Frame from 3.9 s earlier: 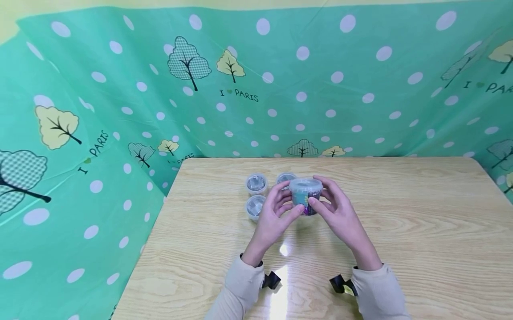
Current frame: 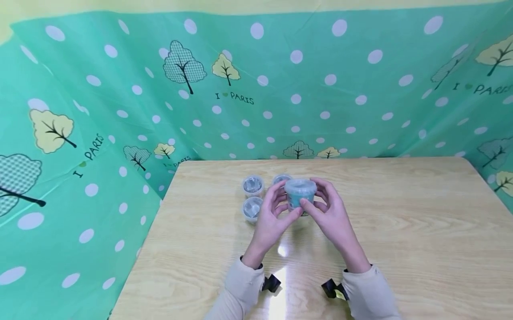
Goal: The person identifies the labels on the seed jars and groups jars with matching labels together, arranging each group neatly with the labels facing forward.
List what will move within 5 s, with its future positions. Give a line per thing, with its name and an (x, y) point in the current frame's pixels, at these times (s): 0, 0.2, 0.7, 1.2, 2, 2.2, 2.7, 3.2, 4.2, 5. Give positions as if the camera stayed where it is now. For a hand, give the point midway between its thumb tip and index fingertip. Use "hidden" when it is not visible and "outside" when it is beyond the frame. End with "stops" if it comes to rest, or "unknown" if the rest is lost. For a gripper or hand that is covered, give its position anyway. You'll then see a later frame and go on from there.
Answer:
clear seed jar with teal and purple label: (300, 195) (300, 196) (297, 196) (297, 197) (300, 198) (298, 198) (298, 197) (297, 198) (295, 196) (289, 196)
left hand: (291, 195) (290, 195) (288, 195) (288, 196) (288, 194) (287, 194) (287, 195) (285, 194) (284, 194) (279, 198)

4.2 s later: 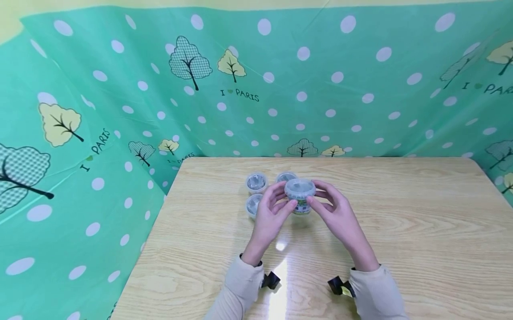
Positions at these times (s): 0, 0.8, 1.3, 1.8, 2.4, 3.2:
clear seed jar with teal and purple label: (300, 195) (294, 195) (293, 198) (294, 201) (293, 205) (292, 207)
left hand: (289, 193) (283, 196) (284, 200) stops
right hand: (307, 190) (300, 193) (299, 197) (299, 200) (299, 204) (298, 204)

